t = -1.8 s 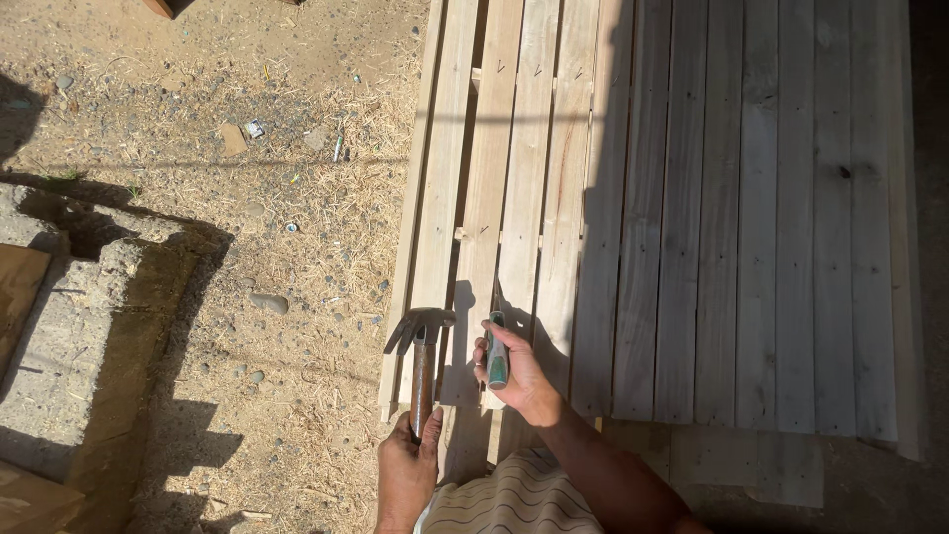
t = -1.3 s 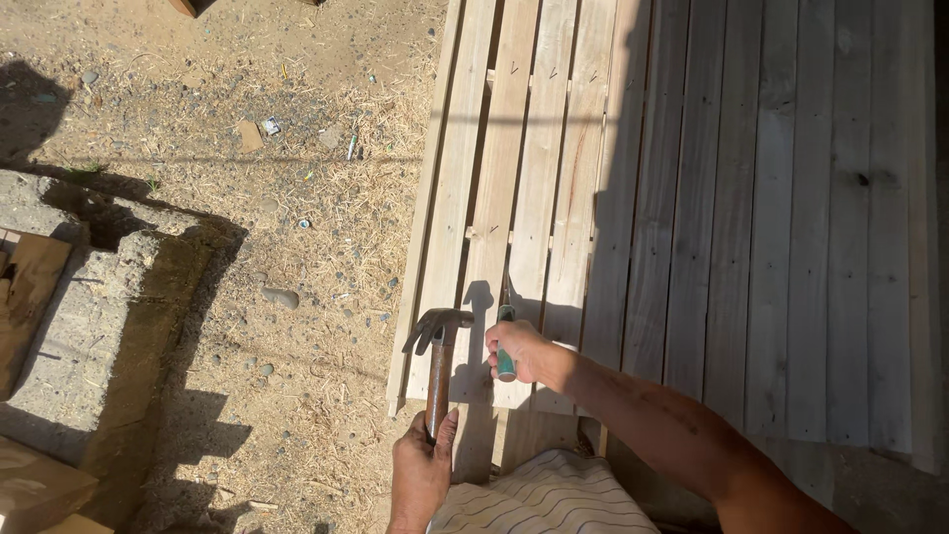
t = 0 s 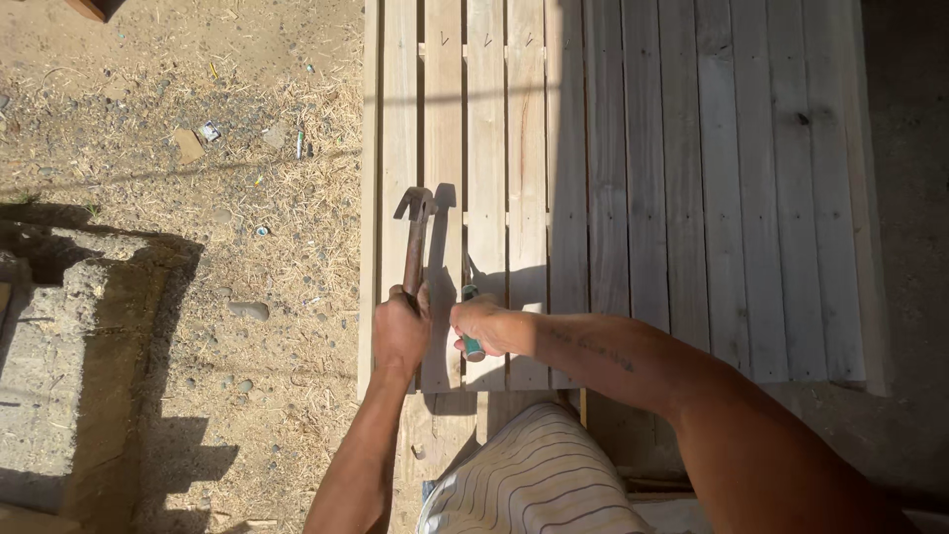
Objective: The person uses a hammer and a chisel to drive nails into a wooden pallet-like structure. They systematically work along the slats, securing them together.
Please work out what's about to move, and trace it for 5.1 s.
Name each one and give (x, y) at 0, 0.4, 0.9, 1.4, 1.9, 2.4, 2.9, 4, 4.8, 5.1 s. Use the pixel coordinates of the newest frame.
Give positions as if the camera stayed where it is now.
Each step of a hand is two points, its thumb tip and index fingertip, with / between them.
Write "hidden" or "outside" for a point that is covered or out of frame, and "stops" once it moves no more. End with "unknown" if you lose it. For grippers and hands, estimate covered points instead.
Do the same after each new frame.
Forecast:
claw hammer with brown handle: (417, 243) (425, 239) (431, 271) (422, 271) (420, 279) (409, 287) (478, 197) outside (485, 173) (486, 174)
green-handled chisel: (470, 297) (469, 289) (478, 316) (632, 272) (630, 215) (599, 147) (611, 146) (604, 146) (563, 147) (555, 143)
left hand: (426, 303)/(413, 318) (433, 296)/(420, 308) (433, 306)/(418, 319) (438, 318)/(418, 335) (434, 314)/(417, 336) (422, 322)/(402, 339) (498, 234)/(485, 253) (569, 72)/(554, 78) (487, 217)/(472, 231) (486, 217)/(472, 228)
right hand: (455, 333)/(456, 333) (453, 317)/(459, 321) (461, 328)/(471, 331) (616, 301)/(617, 303) (613, 237)/(613, 241) (583, 171)/(586, 177) (596, 165)/(595, 175) (587, 177)/(590, 187) (558, 168)/(551, 172) (546, 157)/(543, 168)

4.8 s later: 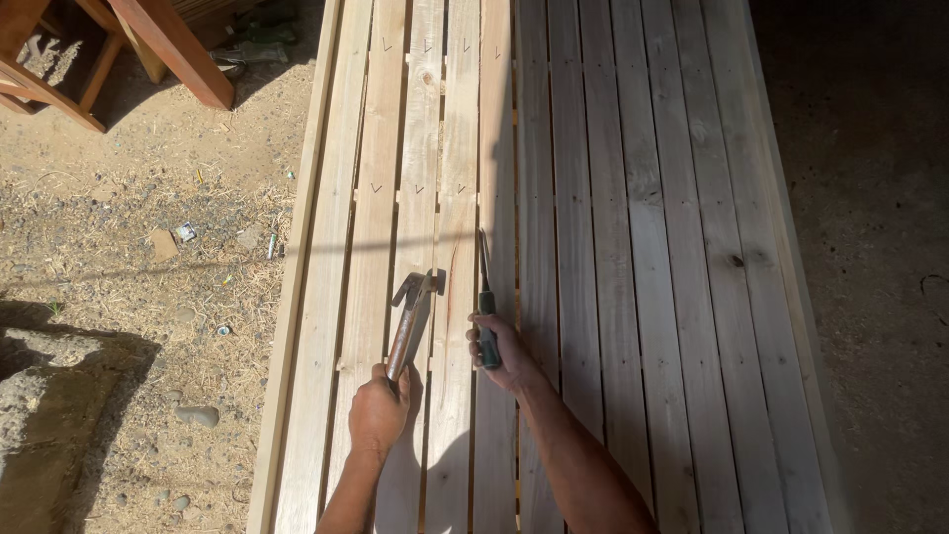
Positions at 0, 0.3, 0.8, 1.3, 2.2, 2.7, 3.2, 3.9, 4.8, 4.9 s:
claw hammer with brown handle: (406, 323) (407, 324) (408, 324) (422, 238) (438, 191) (397, 286) (356, 393) (358, 378) (359, 162) (368, 198)
green-handled chisel: (486, 298) (477, 295) (474, 298) (476, 300) (478, 300) (477, 298) (432, 286) stops
left hand: (403, 373)/(391, 384) (403, 372)/(390, 381) (404, 371)/(391, 379) (420, 289)/(407, 276) (437, 235)/(421, 245) (389, 334)/(373, 345) (359, 439)/(348, 456) (363, 422)/(353, 436) (372, 239)/(365, 243) (376, 237)/(370, 241)
right hand: (480, 320)/(476, 321) (468, 309)/(466, 319) (454, 315)/(458, 324) (457, 329)/(459, 335) (455, 327)/(460, 334) (455, 326)/(467, 335) (411, 303)/(421, 309) (414, 322)/(417, 324) (413, 327)/(416, 332) (413, 329)/(416, 332)

